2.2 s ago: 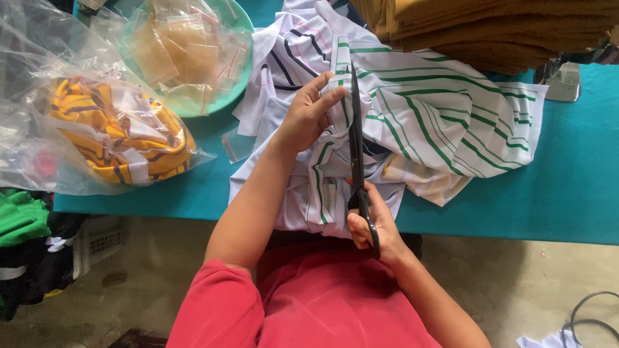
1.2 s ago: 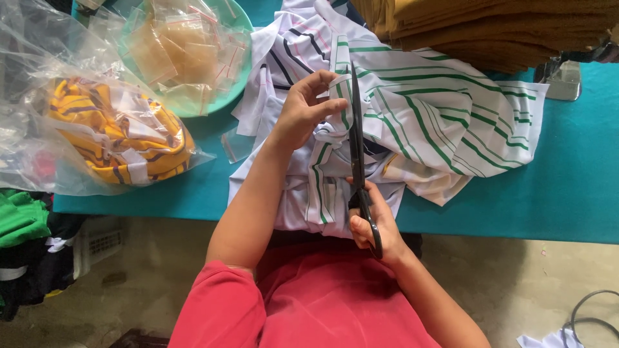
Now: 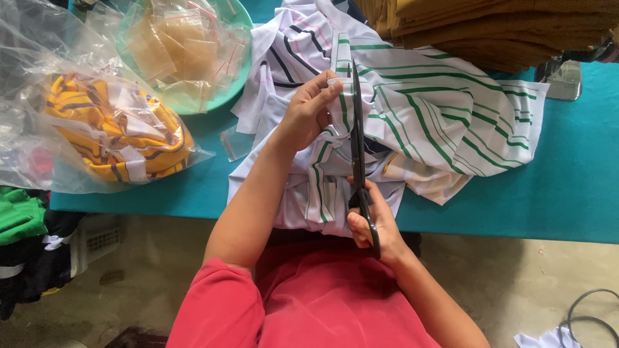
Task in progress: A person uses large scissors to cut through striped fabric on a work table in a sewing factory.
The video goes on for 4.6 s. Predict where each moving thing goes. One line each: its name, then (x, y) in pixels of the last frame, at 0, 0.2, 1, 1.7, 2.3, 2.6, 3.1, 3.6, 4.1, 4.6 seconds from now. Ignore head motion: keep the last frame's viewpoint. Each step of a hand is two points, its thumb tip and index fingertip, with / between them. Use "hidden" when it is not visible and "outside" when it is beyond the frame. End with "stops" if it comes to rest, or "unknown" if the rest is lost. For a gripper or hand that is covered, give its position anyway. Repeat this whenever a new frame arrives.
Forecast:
large black scissors: (359, 162) (358, 162) (359, 157) (359, 154) (407, 103) (411, 111) stops
narrow white strip with green stripe: (330, 144) (329, 144) (329, 144) (328, 145) (325, 146) (329, 145) (323, 185) (368, 139) (373, 170) (370, 187)
left hand: (336, 87)/(340, 93) (336, 86)/(340, 91) (343, 92)/(343, 98) (351, 103)/(344, 110) (343, 80)/(337, 90) (344, 84)/(332, 94) (378, 121)/(367, 120) (363, 39)/(366, 42) (387, 207)/(391, 201) (377, 200)/(378, 203)
right hand: (348, 215)/(348, 180) (344, 216)/(347, 180) (347, 209)/(347, 175) (346, 205)/(347, 171) (428, 148)/(426, 118) (445, 143)/(473, 114) (375, 171)/(391, 135) (360, 223)/(348, 218) (375, 213)/(370, 236) (362, 228)/(360, 242)

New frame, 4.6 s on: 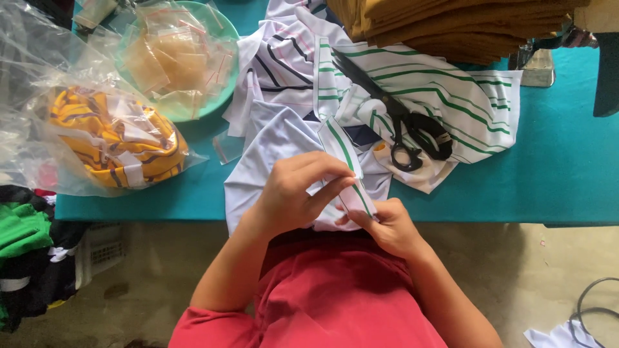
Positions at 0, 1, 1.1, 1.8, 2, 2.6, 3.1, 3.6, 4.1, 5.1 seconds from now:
narrow white strip with green stripe: (348, 169) (366, 214) (356, 208) (373, 169) (361, 180) (345, 182) (348, 181) (328, 142) hidden hidden
left hand: (352, 178)/(353, 180) (376, 210)/(376, 210) (367, 187)/(370, 187) (369, 206)/(364, 212) (338, 165)/(337, 167) (321, 162)/(320, 152) (306, 151)/(308, 142) (290, 137)/(287, 130) (278, 134)/(280, 132) (281, 134)/(281, 136)
right hand: (346, 212)/(346, 226) (339, 224)/(339, 197) (333, 228)/(335, 232) (370, 167)/(366, 169) (362, 182)/(354, 189) (364, 189)/(358, 191) (362, 184)/(357, 188) (330, 132)/(329, 137) outside (395, 162)/(412, 140)

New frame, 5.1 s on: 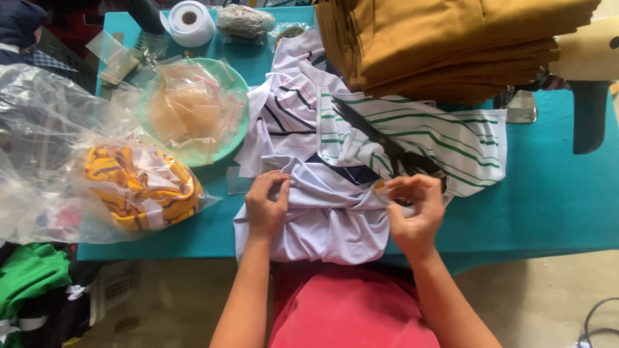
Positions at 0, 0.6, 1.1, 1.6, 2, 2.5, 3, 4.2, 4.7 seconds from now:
left hand: (288, 179)/(288, 181) (288, 179)/(288, 180) (289, 178)/(290, 178) (333, 204)/(322, 202) (383, 260)/(382, 196) (390, 230)/(408, 208) (355, 241)/(368, 202) (332, 172)/(332, 169) (368, 145)/(353, 99)
right hand: (393, 204)/(408, 186) (372, 240)/(347, 230) (379, 195)/(382, 179) (350, 209)/(346, 194) (332, 224)/(324, 205) (332, 260)/(334, 230) (343, 249)/(358, 241) (395, 174)/(399, 154) (392, 176)/(403, 151)

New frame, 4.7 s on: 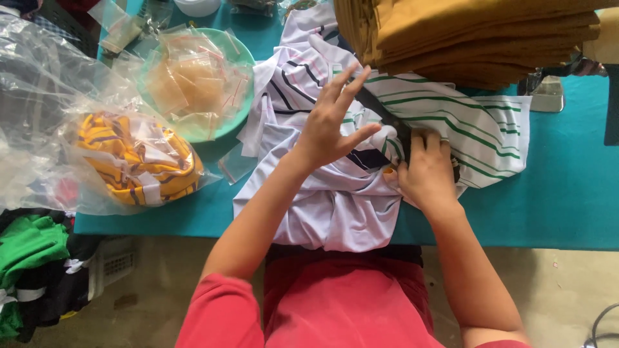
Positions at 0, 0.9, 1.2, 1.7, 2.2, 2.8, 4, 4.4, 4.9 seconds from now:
large black scissors: (402, 130) (434, 150) (454, 157) (448, 164) (439, 164) (436, 162) (438, 158) (443, 151) (448, 141)
white fabric with green stripes: (440, 119) (434, 126) (429, 125) (415, 129) (405, 128) (406, 131) (364, 155) (357, 166) (360, 164)
left hand: (381, 125)/(367, 72) (341, 109)/(353, 94) (332, 107)/(341, 94) (337, 98)/(324, 94) (309, 101)/(312, 116) (337, 161)/(352, 173) (328, 205)/(330, 196) (282, 198)/(283, 178) (292, 202)/(297, 190)
right hand: (403, 163)/(416, 136) (441, 173)/(452, 159) (445, 174)/(452, 166) (442, 179)/(451, 178) (436, 175)/(449, 166) (434, 172)/(452, 160) (428, 173)/(442, 165) (441, 167)/(449, 155) (464, 128)/(472, 118)

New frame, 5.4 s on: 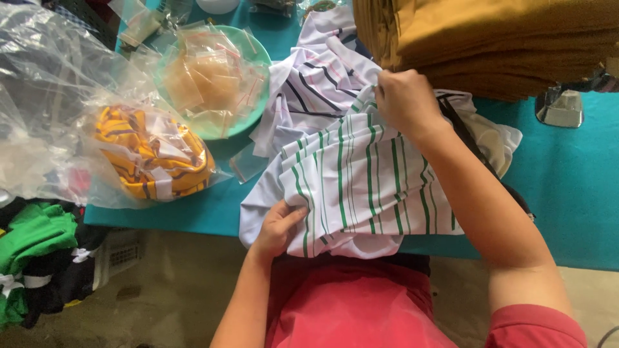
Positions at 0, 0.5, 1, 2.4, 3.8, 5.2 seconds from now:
large black scissors: (474, 150) (474, 150) (474, 150) (474, 150) (474, 150) (400, 191)
white fabric with green stripes: (366, 174) (338, 87) (328, 102) (358, 121) (359, 127) (365, 120)
left hand: (301, 209)/(310, 194) (308, 178)/(307, 170) (313, 168)/(311, 173) (320, 180)/(304, 159) (306, 172)/(303, 159) (311, 169)/(320, 180)
right hand: (382, 88)/(386, 93) outside (392, 107)/(403, 95) (454, 159)/(462, 141) (475, 161)/(469, 151) (386, 200)/(376, 197)

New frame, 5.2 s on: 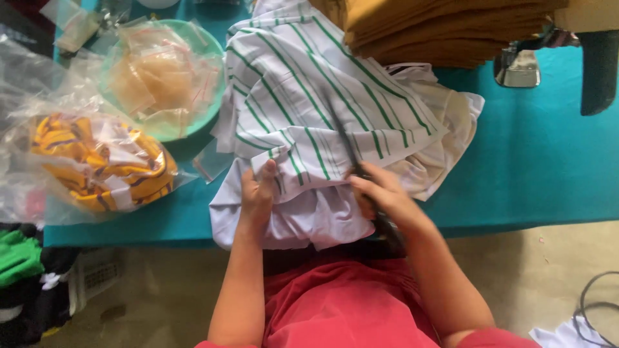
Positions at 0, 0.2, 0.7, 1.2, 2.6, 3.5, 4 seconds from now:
large black scissors: (355, 166) (309, 170) (325, 123) (334, 117) (337, 121) (320, 137) (328, 147)
left hand: (273, 158)/(286, 169) (258, 157)/(276, 175) (281, 174)/(278, 193) (237, 42)/(216, 33) unknown
right hand: (355, 180)/(345, 180) (310, 174)/(295, 177) (322, 128)/(313, 131) (335, 120)/(326, 135) (339, 121)/(329, 136) (324, 147)/(309, 145) (390, 156)/(379, 126)

